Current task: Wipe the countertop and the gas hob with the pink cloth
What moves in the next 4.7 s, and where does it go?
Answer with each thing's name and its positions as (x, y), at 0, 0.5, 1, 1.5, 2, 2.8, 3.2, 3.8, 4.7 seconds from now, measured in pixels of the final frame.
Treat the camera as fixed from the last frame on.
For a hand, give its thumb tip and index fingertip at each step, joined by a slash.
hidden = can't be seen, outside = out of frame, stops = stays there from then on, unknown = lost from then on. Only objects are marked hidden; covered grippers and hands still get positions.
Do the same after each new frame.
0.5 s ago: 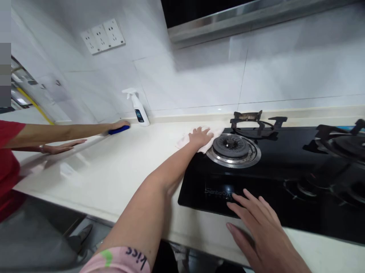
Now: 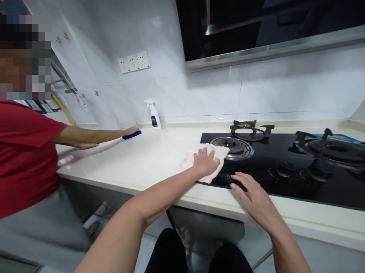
pink cloth: (205, 162) (222, 180) (227, 178) (266, 139) (274, 146) (203, 177) (243, 181) outside (293, 158)
left hand: (220, 159)/(214, 151) (231, 188)/(232, 174) (164, 174)/(165, 169) (165, 176)/(166, 170) (166, 176)/(166, 170) (166, 175)/(167, 168) stops
right hand: (234, 186)/(231, 178) (238, 180)/(238, 175) (206, 181)/(207, 172) (262, 129)/(265, 124) (257, 143)/(262, 141) (193, 183)/(193, 172) (234, 185)/(232, 177) outside (294, 154)/(293, 147)

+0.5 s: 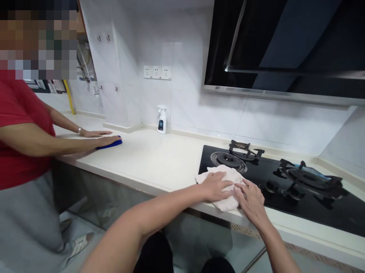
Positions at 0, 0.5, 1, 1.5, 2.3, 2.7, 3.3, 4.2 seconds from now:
pink cloth: (222, 187) (227, 186) (260, 159) (263, 167) (206, 181) (239, 190) (358, 264) (279, 178)
left hand: (231, 194)/(231, 183) (169, 174)/(169, 170) (170, 176)/(170, 171) (171, 176)/(170, 171) (172, 175)/(171, 170) stops
right hand: (237, 189)/(235, 185) (208, 185)/(209, 178) (257, 150)/(260, 147) (250, 162)/(254, 161) (198, 185)/(197, 176) (232, 193)/(230, 186) (346, 257)/(336, 246) (280, 175)/(279, 170)

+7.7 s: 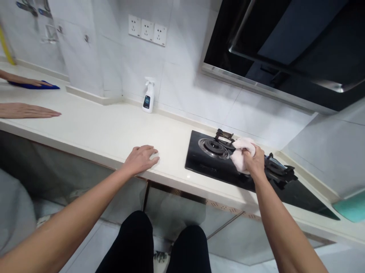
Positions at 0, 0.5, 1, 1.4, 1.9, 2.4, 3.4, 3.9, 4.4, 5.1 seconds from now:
pink cloth: (242, 155) (231, 157) (207, 160) (192, 151) (230, 151) (232, 158) (323, 226) (263, 198) (168, 174) (280, 210)
right hand: (245, 150)/(248, 144) (224, 154)/(229, 151) (199, 159)/(200, 154) (183, 148)/(184, 147) (230, 148)/(232, 145) (224, 156)/(226, 154) (314, 217)/(323, 210) (257, 194)/(262, 197) (156, 190)/(164, 170) (274, 216)/(281, 210)

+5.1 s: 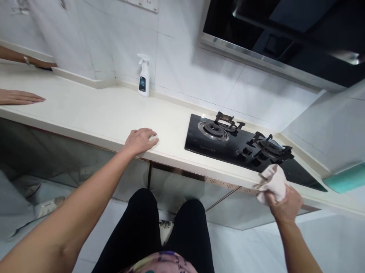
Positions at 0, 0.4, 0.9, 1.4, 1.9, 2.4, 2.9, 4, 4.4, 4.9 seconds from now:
pink cloth: (273, 184) (242, 170) (169, 152) (176, 159) (182, 168) (126, 154) (150, 159) (129, 156) (100, 149) (172, 168)
left hand: (157, 139)/(156, 136) (158, 139)/(156, 136) (156, 130)/(156, 130) (184, 172)/(189, 155) (200, 178)/(201, 160) (137, 161)/(138, 139) (161, 169)/(162, 148) (138, 160)/(137, 142) (106, 140)/(103, 132) (184, 175)/(179, 157)
right hand: (266, 189)/(273, 185) (232, 168)/(239, 167) (155, 156)/(164, 144) (215, 148)/(214, 146) (213, 155)/(212, 149) (213, 155)/(211, 149) (211, 153)/(211, 148) (213, 157)/(211, 150) stops

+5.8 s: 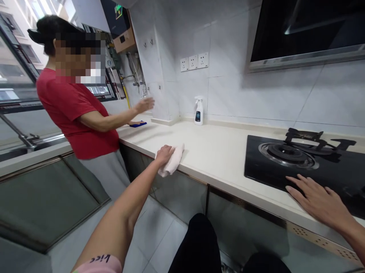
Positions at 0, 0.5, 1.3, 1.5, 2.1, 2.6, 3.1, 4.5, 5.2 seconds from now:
pink cloth: (172, 160) (210, 160) (184, 149) (192, 144) (215, 154) (199, 133) (231, 134) (208, 138) (226, 157)
left hand: (173, 149)/(173, 152) (217, 151)/(214, 150) (190, 144)/(186, 142) (203, 141)/(196, 137) (222, 154)/(221, 147) (208, 130)/(201, 128) (243, 132)/(239, 129) (219, 136)/(212, 133) (229, 151)/(228, 151)
right hand: (289, 189)/(286, 179) (277, 192)/(275, 178) (259, 180)/(256, 170) (260, 186)/(256, 171) (262, 183)/(257, 169) (260, 182)/(256, 161) (260, 180)/(255, 169) (259, 172)/(255, 166) (260, 172)/(255, 165)

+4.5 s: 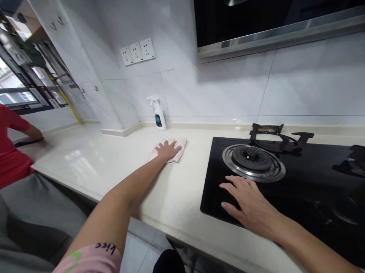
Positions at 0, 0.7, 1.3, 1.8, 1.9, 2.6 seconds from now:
pink cloth: (170, 150) (185, 180) (217, 145) (211, 187) (210, 206) (236, 187)
left hand: (181, 146)/(175, 142) (188, 171)/(189, 169) (228, 144)/(224, 139) (233, 192)/(228, 177) (232, 216)/(230, 194) (254, 190)/(252, 182)
right hand: (223, 202)/(219, 189) (224, 201)/(220, 188) (223, 198)/(220, 187) (241, 174)/(238, 171) (237, 181)/(234, 180) (312, 227)/(306, 212)

